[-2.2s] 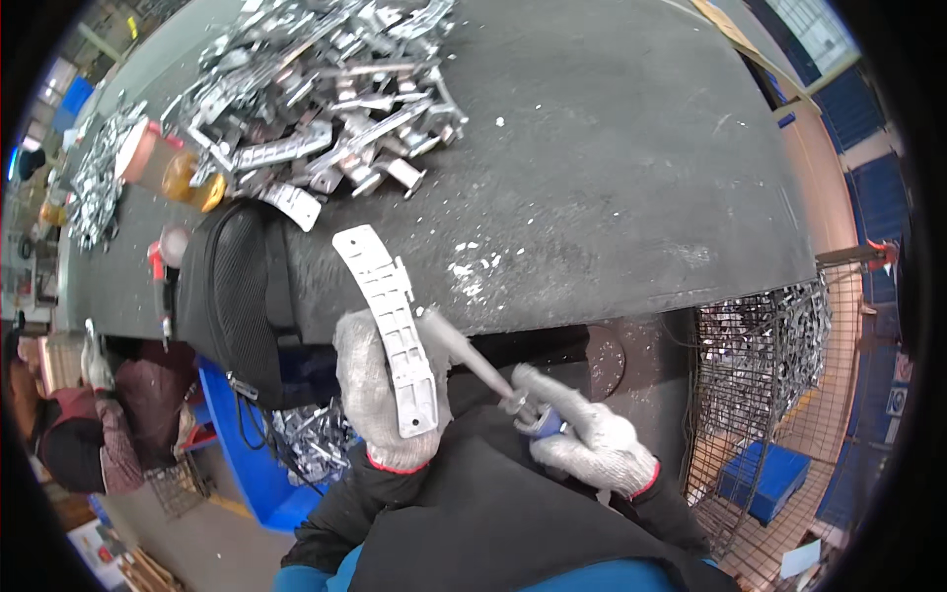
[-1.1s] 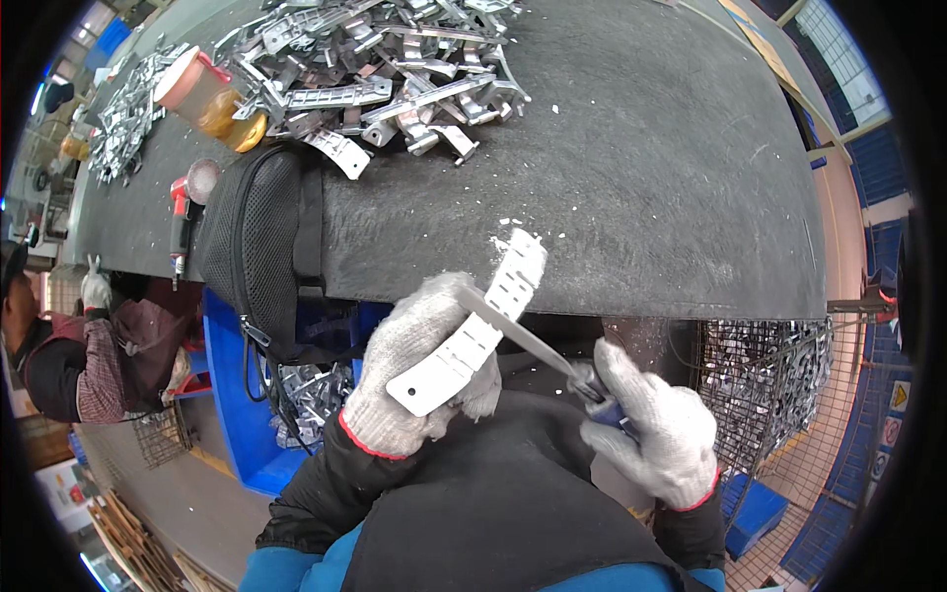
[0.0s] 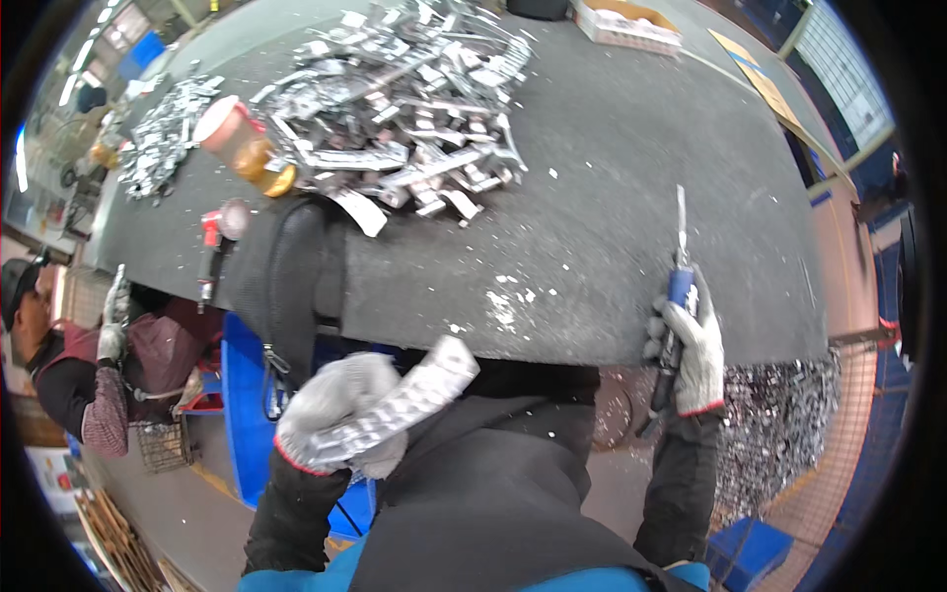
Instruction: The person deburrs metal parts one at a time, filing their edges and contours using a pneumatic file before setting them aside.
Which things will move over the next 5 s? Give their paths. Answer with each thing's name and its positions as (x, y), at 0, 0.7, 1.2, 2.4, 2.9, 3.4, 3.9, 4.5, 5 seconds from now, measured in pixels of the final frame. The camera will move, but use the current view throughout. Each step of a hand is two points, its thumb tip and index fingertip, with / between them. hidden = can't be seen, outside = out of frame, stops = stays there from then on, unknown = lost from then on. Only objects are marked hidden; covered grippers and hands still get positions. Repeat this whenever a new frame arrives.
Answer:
pneumatic file with blue body: (681, 281) (679, 287) (674, 289) (534, 409) (549, 404) (568, 397) (542, 418) (517, 433) (586, 425)
curved ribbed metal bracket: (436, 167) (436, 167) (460, 274) (470, 326) (472, 349) (463, 332) (469, 325) (469, 324) (458, 318)
left hand: (333, 379)/(370, 427) (349, 249)/(363, 212) (421, 293)/(405, 246) (452, 328)/(445, 340) (449, 377)/(443, 385) (445, 328)/(437, 346) (435, 333)/(447, 314) (453, 319)/(438, 329) (446, 308)/(439, 290)
right hand: (671, 306)/(695, 271) (664, 318)/(693, 281) (659, 323)/(690, 281) (542, 438)/(543, 378) (550, 431)/(559, 368) (563, 424)/(579, 360) (546, 451)/(536, 389) (530, 458)/(514, 398) (594, 450)/(590, 388)

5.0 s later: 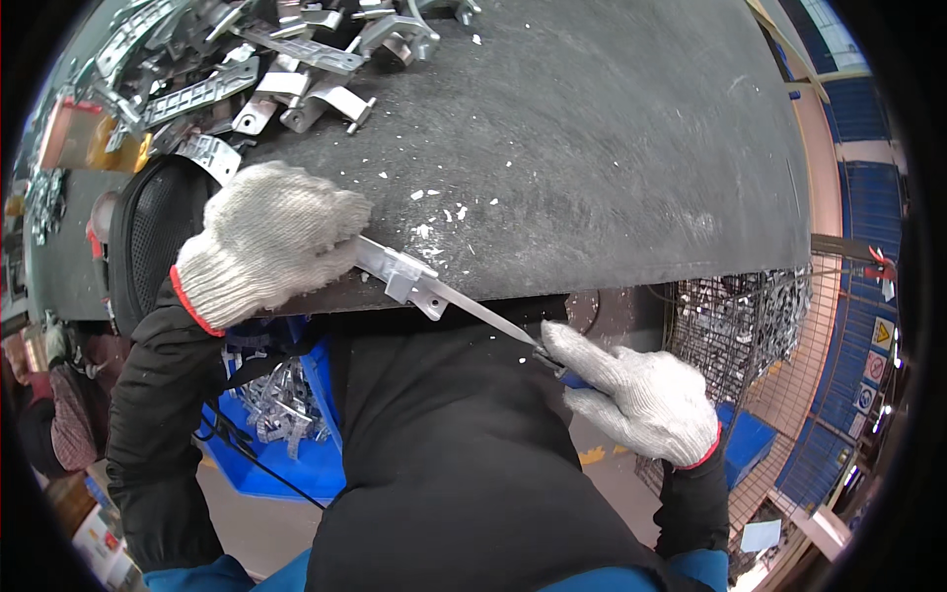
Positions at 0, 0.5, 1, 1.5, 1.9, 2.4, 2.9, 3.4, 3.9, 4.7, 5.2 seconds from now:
pneumatic file with blue body: (562, 370) (557, 357) (564, 349) (554, 360) (561, 352) (571, 337) (572, 341) (578, 343) (537, 354) (530, 358) (518, 366)
curved ribbed metal bracket: (370, 256) (367, 252) (368, 250) (365, 251) (368, 247) (378, 261) (412, 261) (358, 277) (375, 271) (379, 271) (372, 282)
left hand: (350, 248)/(336, 226) (340, 231)/(327, 218) (338, 230)/(329, 217) (336, 230)/(327, 216) (349, 235)/(341, 213) (362, 255)/(369, 223) (376, 262)/(382, 241) (339, 300)/(331, 239) (354, 290)/(348, 232) stops
right hand: (576, 400)/(562, 321) (573, 393)/(548, 312) (584, 387)/(556, 308) (576, 394)/(552, 322) (580, 383)/(556, 314) (576, 373)/(567, 304) (575, 374)/(575, 300) (575, 374)/(578, 304) (542, 380)/(519, 321) (541, 380)/(514, 326) (532, 386)/(505, 337)

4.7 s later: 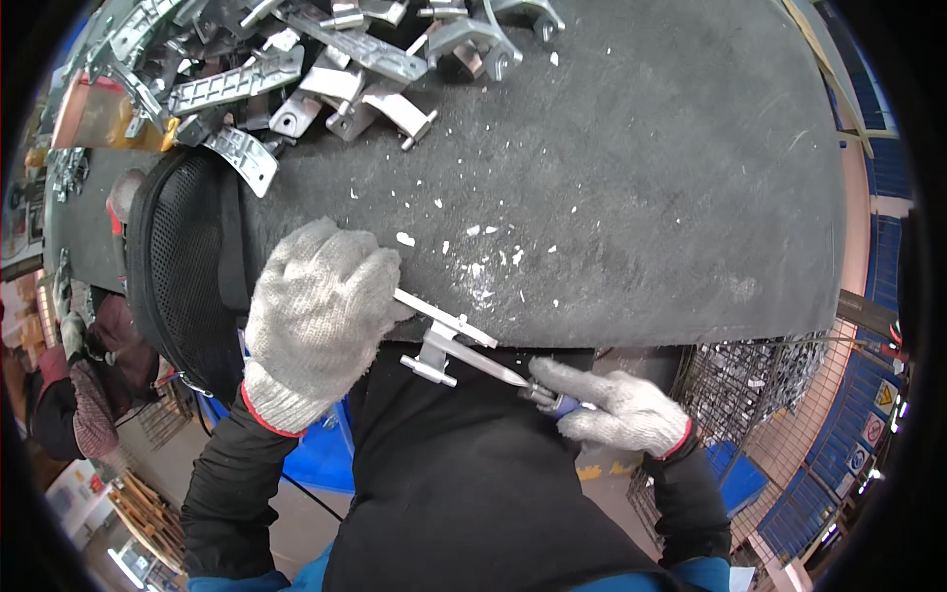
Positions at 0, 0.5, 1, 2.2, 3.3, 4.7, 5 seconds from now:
pneumatic file with blue body: (552, 401) (539, 407) (531, 437) (526, 447) (566, 437) (547, 455) (555, 437)
curved ribbed metal bracket: (413, 302) (405, 313) (395, 333) (399, 337) (361, 274) (393, 345) (392, 346)
left hand: (385, 314)/(390, 260) (379, 313)/(385, 264) (364, 317)/(379, 286) (366, 324)/(383, 291) (358, 339)/(325, 256) (374, 375)/(370, 343) (363, 390)/(366, 353)
right hand: (559, 428)/(540, 364) (550, 432)/(529, 374) (544, 457)/(513, 405) (542, 465)/(499, 424) (567, 466)/(551, 396) (542, 470)/(515, 408) (548, 470)/(552, 399)

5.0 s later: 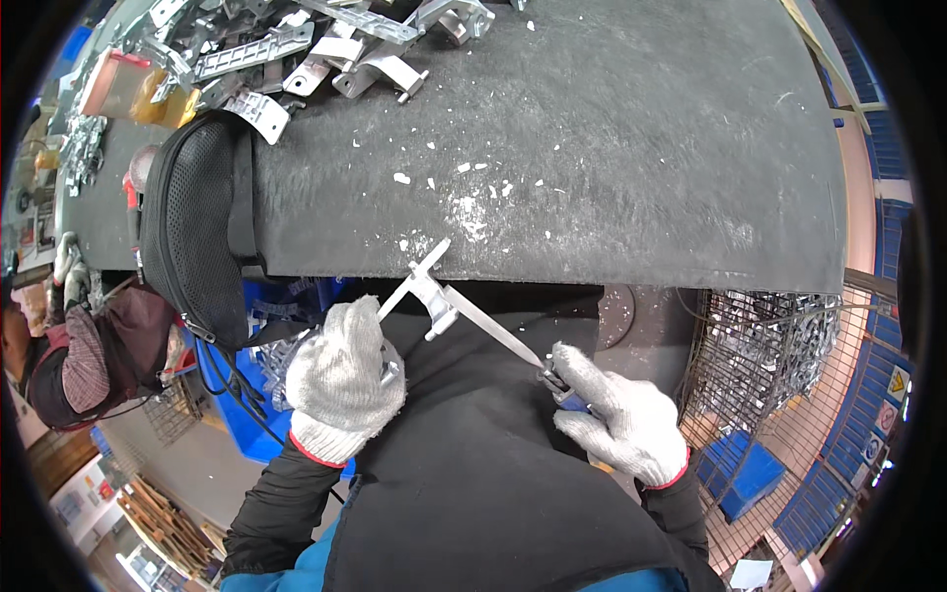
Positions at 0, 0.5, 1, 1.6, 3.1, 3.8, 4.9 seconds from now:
pneumatic file with blue body: (564, 391) (576, 401) (539, 403) (537, 436) (595, 394) (594, 334) (629, 372)
curved ribbed metal bracket: (397, 296) (402, 295) (406, 297) (408, 300) (367, 261) (521, 212) (508, 237)
left hand: (367, 344)/(370, 300) (380, 347)/(377, 301) (384, 345)/(382, 302) (404, 353)/(394, 306) (384, 353)/(330, 256) (516, 228)/(538, 165) (490, 278)/(532, 119)
right hand: (558, 427)/(558, 350) (564, 426)/(572, 350) (538, 436)/(534, 364) (548, 459)/(526, 408) (598, 424)/(577, 345) (599, 366)/(597, 282) (632, 422)/(641, 313)

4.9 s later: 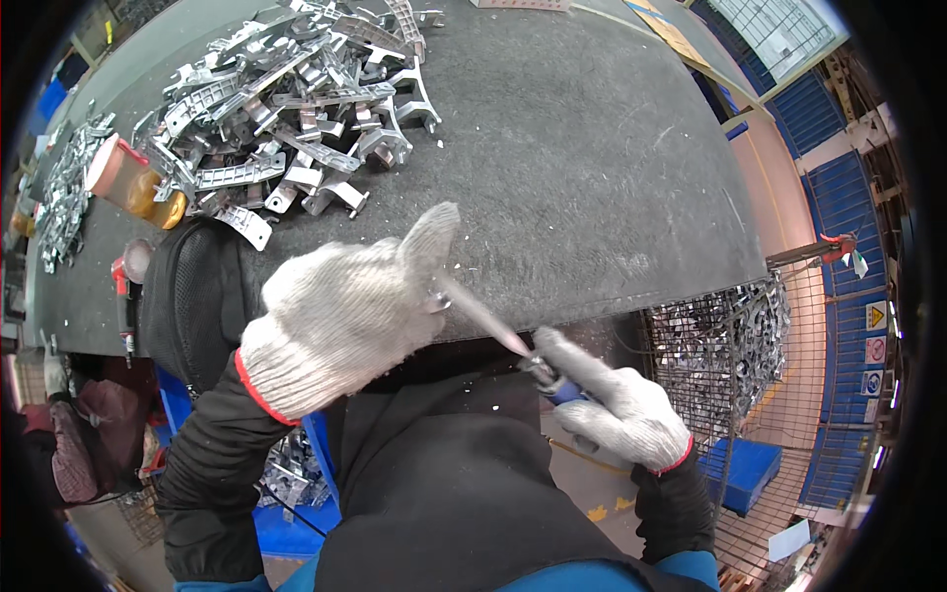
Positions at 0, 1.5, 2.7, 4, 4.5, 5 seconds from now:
pneumatic file with blue body: (553, 383) (542, 409) (499, 427) (512, 400) (476, 409) (490, 382)
curved ribbed metal bracket: (438, 300) (375, 297) (377, 325) (413, 317) (401, 315) (400, 312)
left hand: (431, 332)/(442, 220) (400, 266)/(399, 226) (358, 284)/(343, 262) (385, 263)/(385, 242) (378, 276)/(382, 258) (369, 276)/(371, 260)
right hand: (566, 418)/(553, 340) (540, 442)/(544, 376) (503, 451)/(496, 389) (514, 427)/(504, 368) (474, 430)/(470, 376) (483, 406)/(476, 364)

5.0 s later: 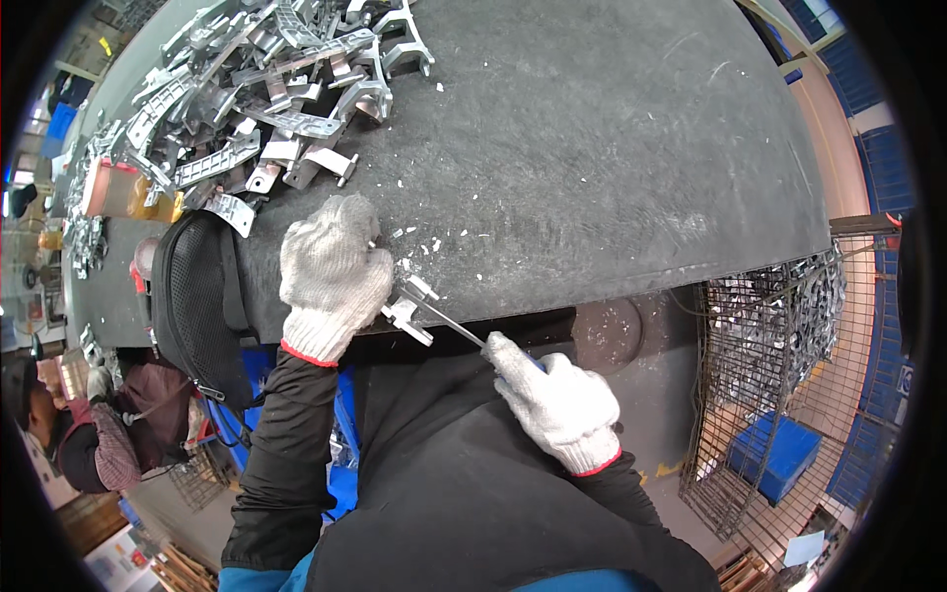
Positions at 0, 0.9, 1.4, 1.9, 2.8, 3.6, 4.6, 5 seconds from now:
pneumatic file with blue body: (511, 363) (517, 370) (507, 361) (508, 410) (476, 429) (479, 422) (551, 355) (463, 451)
curved ribbed metal bracket: (402, 289) (379, 277) (391, 269) (406, 377) (408, 398) (406, 375) (351, 397) (371, 383)
left hand: (366, 251)/(365, 234) (337, 253)/(324, 242) (397, 261)/(385, 268) (404, 391)/(423, 371) (419, 401)/(428, 393) (402, 375)/(412, 367) (266, 338)/(370, 394) (357, 366)/(395, 382)
right hand: (503, 388)/(493, 343) (511, 400)/(521, 330) (504, 386)/(514, 319) (524, 449)/(506, 354) (479, 456)/(487, 385) (476, 459)/(485, 373) (558, 401)/(546, 315) (472, 492)/(468, 402)

